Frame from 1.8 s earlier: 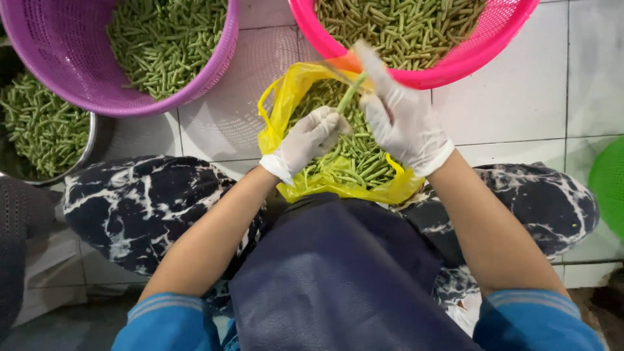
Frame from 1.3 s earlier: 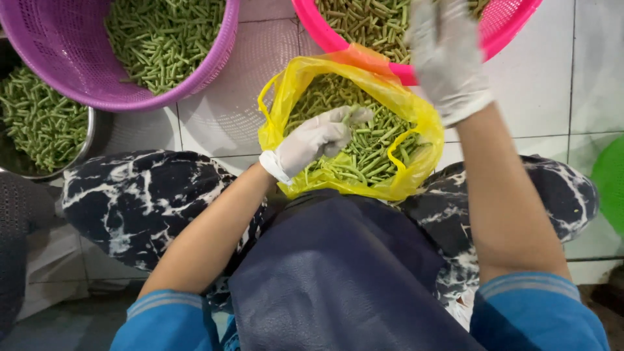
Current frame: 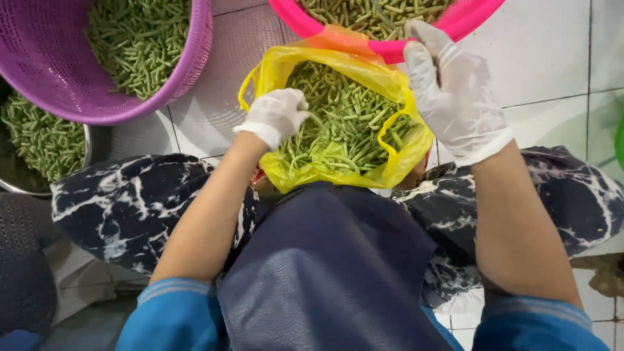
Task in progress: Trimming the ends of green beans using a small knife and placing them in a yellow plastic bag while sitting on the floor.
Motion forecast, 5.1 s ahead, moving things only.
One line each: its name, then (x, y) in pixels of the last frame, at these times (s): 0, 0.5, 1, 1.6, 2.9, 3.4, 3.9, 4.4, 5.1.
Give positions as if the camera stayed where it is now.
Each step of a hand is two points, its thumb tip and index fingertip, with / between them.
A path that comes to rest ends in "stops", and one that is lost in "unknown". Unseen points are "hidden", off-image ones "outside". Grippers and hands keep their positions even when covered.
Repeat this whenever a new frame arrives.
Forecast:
knife with pink handle: (402, 39) (379, 67) (352, 54) (346, 97) (327, 92) (325, 75) (303, 85) (336, 80) (381, 74)
green bean: (312, 117) (319, 74) (293, 71) (324, 99) (324, 103) (314, 87) (307, 97) hidden hidden
left hand: (307, 116)/(301, 115) (302, 99)/(298, 67) (299, 87)/(298, 79) (317, 102)/(321, 98) (325, 109)/(332, 112) (314, 114)/(324, 75) (311, 102)/(317, 106) (329, 125)/(315, 109) (301, 114)/(304, 117)
right hand: (409, 50)/(411, 24) (345, 88)/(344, 91) (354, 75)/(346, 46) (345, 86)/(337, 98) (326, 101)/(328, 78) (312, 77)/(311, 59) (306, 95)/(305, 94) outside (356, 77)/(367, 74)

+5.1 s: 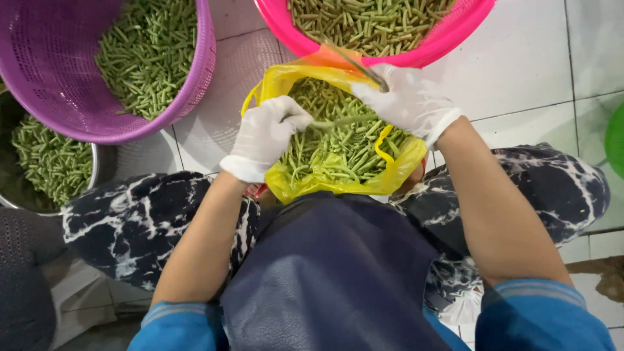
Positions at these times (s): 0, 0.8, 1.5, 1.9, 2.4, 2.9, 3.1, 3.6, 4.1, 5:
knife with pink handle: (378, 82) (356, 100) (355, 103) (365, 92) (361, 88) (327, 100) (333, 92) (351, 67) (345, 77) (332, 98)
green bean: (339, 122) (338, 111) (340, 112) (280, 104) (344, 113) (329, 106) (337, 117) (324, 98) (332, 108) (311, 97)
left hand: (306, 121)/(308, 124) (338, 123)/(337, 112) (336, 117)/(341, 109) (265, 78)/(280, 73) (344, 122)/(349, 110) (331, 115)/(335, 115) (330, 117)/(338, 112) (318, 110)/(328, 123) (325, 116)/(337, 117) (308, 99)/(317, 118)
right hand: (356, 85)/(365, 83) (335, 112)/(331, 91) (358, 78)/(345, 111) (365, 87)/(358, 108) (337, 95)/(338, 86) (328, 111)/(322, 89) (341, 55)/(344, 28) (330, 69)/(335, 66) (328, 53)/(336, 41) (315, 90)/(303, 65)

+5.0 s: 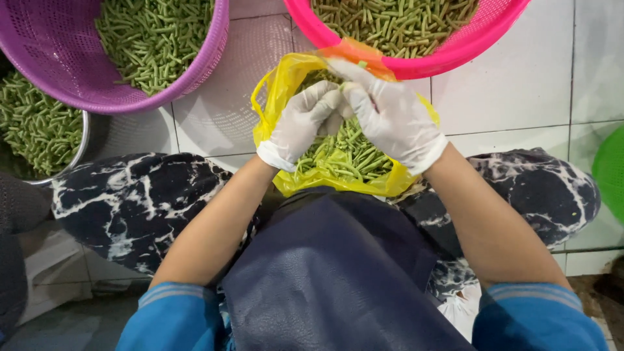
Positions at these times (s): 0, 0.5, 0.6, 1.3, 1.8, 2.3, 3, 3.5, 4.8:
knife with pink handle: (367, 94) (414, 39) (424, 28) (412, 83) (407, 91) (402, 98) (398, 91) (351, 97) (376, 95)
green bean: hidden hidden hidden (341, 119) hidden hidden (351, 112) (337, 99) (345, 113)
left hand: (339, 92)/(344, 113) (331, 132)/(332, 107) (307, 122)/(308, 111) (314, 130)/(316, 106) (318, 135)/(321, 112) (312, 106)/(314, 103) (335, 124)/(335, 98) (339, 113)/(338, 108) (338, 120)/(345, 132)

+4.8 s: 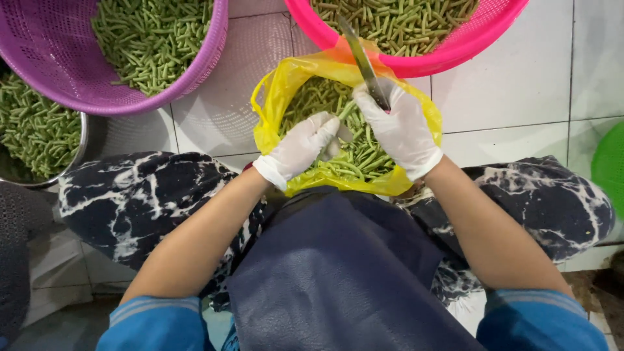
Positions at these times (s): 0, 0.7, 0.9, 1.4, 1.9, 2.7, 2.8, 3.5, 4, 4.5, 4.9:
knife with pink handle: (376, 94) (375, 51) (343, 87) (321, 99) (441, 27) (396, 92) (382, 94) (362, 95) (356, 101) (375, 101) (385, 92)
green bean: (345, 112) (327, 102) (322, 99) (314, 99) hidden hidden hidden hidden hidden hidden hidden
pair of green beans: hidden hidden hidden hidden hidden (312, 117) (315, 112) (336, 114) (344, 109) (340, 101) (351, 97)
left hand: (338, 119)/(345, 132) (321, 101)/(332, 89) (313, 92)/(330, 98) (316, 103)/(324, 120) (336, 125)/(328, 116) (286, 127)/(286, 130) (290, 122)/(289, 124) (330, 124)/(327, 117) (342, 119)/(337, 112) (331, 100)/(333, 83) (334, 115)/(339, 131)
right hand: (353, 96)/(358, 81) (345, 56)/(356, 11) (325, 94)/(327, 101) (327, 106)/(317, 80) outside/(418, 8) (378, 84)/(381, 63) (361, 98)/(367, 78) (343, 101)/(342, 95) (359, 96)/(350, 99) (347, 106)/(357, 87) (369, 91)/(374, 59)

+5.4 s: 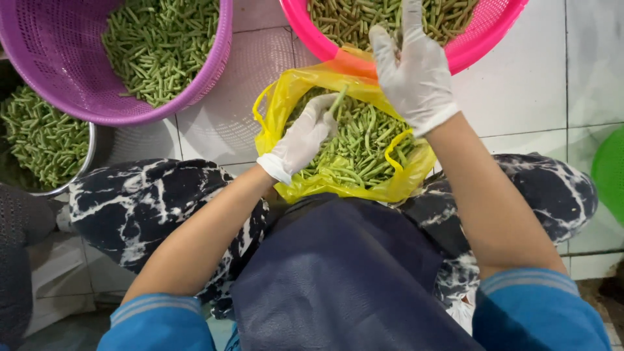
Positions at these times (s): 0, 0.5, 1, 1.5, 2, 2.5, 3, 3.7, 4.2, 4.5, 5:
knife with pink handle: (398, 47) (353, 91) (380, 77) (408, 64) (343, 105) (342, 106) (369, 99) (361, 47) (383, 67) (392, 72) (353, 116)
green bean: hidden hidden hidden hidden (328, 117) (338, 122) (344, 126) (338, 128) hidden hidden hidden
left hand: (332, 116)/(338, 104) (326, 112)/(329, 118) (354, 149)/(361, 119) (310, 130)/(313, 127) (327, 136)/(323, 127) (333, 142)/(335, 134) (345, 141)/(338, 124) (331, 130)/(341, 131) (310, 139)/(312, 138) (305, 142)/(311, 142) (335, 138)/(332, 126)
right hand: (371, 40)/outside (343, 92)/(342, 54) (394, 5)/outside (401, 64)/(425, 17) (347, 109)/(331, 89) (340, 105)/(345, 102) (350, 102)/(350, 109) (364, 61)/(366, 60) (379, 64)/(391, 21) (394, 73)/(401, 37) (334, 120)/(338, 123)

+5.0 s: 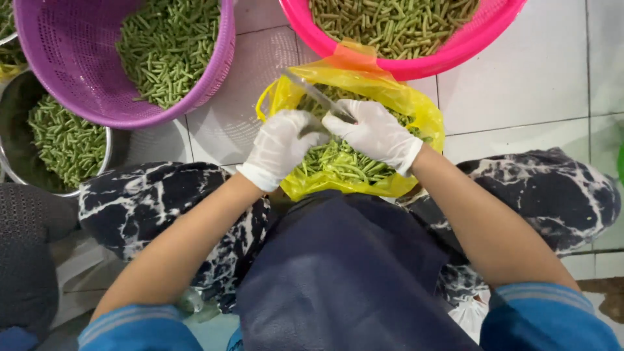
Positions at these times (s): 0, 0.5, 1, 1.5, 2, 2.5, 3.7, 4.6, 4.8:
knife with pink handle: (341, 113) (332, 94) (348, 114) (357, 106) (317, 115) (400, 26) (371, 76) (356, 99) (381, 82)
green bean: (322, 127) (324, 106) (313, 108) (326, 119) (330, 103) hidden hidden hidden hidden
green bean: hidden hidden hidden hidden hidden hidden (333, 109) (334, 96) (269, 49)
left hand: (326, 136)/(323, 124) (323, 117)/(320, 110) (315, 108)/(319, 102) (337, 129)/(330, 111) (320, 122)/(323, 125) (312, 139)/(317, 120) (319, 128)/(322, 102) (334, 103)/(334, 93) (274, 60)/(275, 53)
right hand: (321, 118)/(327, 120) (338, 101)/(335, 86) (356, 83)/(341, 120) (330, 107)/(335, 96) (324, 118)/(319, 88) (376, 8)/outside (345, 86)/(345, 89) (361, 72)/(348, 104) (385, 55)/(360, 90)

